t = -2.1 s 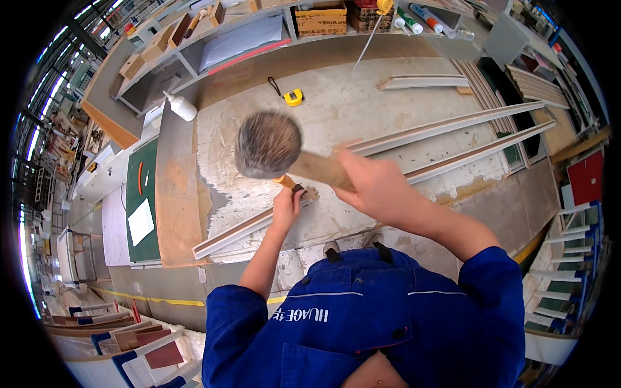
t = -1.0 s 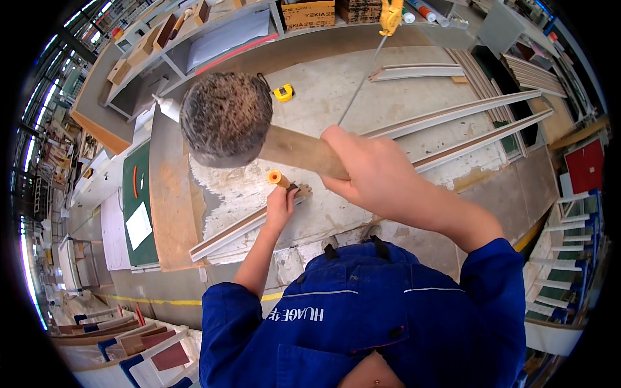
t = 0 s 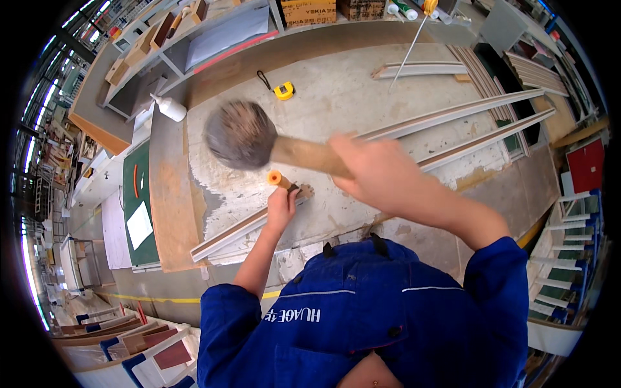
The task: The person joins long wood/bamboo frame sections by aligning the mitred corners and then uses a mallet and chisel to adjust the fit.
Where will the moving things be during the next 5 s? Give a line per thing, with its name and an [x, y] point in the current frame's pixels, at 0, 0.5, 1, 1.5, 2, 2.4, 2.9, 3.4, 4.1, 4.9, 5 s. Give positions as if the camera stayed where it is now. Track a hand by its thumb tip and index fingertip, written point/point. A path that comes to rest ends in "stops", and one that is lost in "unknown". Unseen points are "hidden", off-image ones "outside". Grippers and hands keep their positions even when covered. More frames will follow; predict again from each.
rubber mallet with wooden handle: [286, 150] [273, 127] [303, 131] [331, 84] [328, 78] stops
orange-handled chisel: [286, 184] [286, 184] [280, 187] [275, 198] [272, 194] [280, 166] [325, 101] [335, 103] stops
short grey wooden frame section: [246, 226] [246, 226] [246, 226] [246, 226] [246, 226] [246, 223] [253, 222] [246, 217] [245, 106] [309, 88] [306, 86]
left hand: [296, 188]/[291, 189] [294, 191]/[291, 190] [295, 192]/[293, 190] [297, 203]/[297, 196] [295, 202]/[295, 196] [278, 213]/[268, 203] [264, 224]/[251, 213] [233, 233]/[216, 227] [286, 127]/[263, 117] [331, 147]/[310, 123] [322, 164]/[311, 142]
right hand: [339, 174]/[340, 149] [335, 165]/[340, 137] [336, 152]/[342, 135] [338, 95]/[343, 85] [281, 177]/[270, 168] [285, 174]/[284, 169] [330, 100]/[331, 100] [294, 208]/[283, 192] [336, 159]/[328, 133] [331, 156]/[331, 144] [331, 154]/[331, 142]

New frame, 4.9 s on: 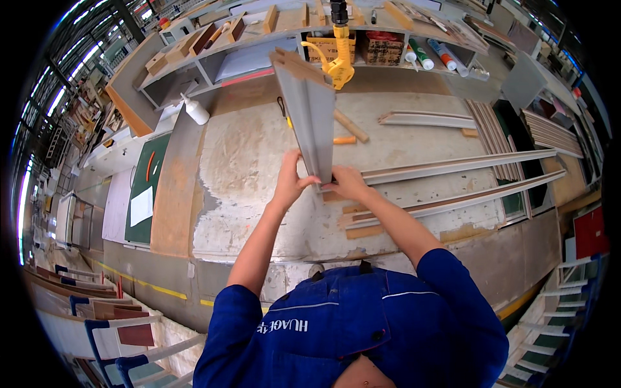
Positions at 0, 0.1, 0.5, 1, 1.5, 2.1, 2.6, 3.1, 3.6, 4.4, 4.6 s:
short grey wooden frame section: [310, 121] [312, 119] [322, 113] [318, 114] [310, 120] [304, 117] stops
left hand: [322, 179]/[307, 153] [314, 193]/[308, 171] [316, 194]/[316, 178] [317, 195]/[316, 185] stops

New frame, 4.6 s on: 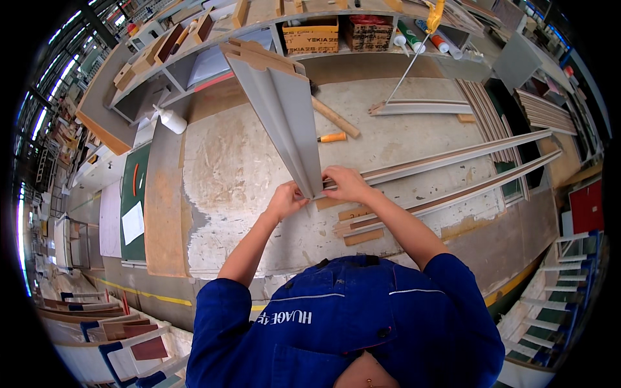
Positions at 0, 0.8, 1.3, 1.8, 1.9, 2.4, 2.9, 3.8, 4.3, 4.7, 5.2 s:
short grey wooden frame section: [286, 122] [287, 122] [291, 122] [325, 119] [324, 118] [306, 122] [305, 124] [300, 125] [297, 125] [269, 133] [262, 138]

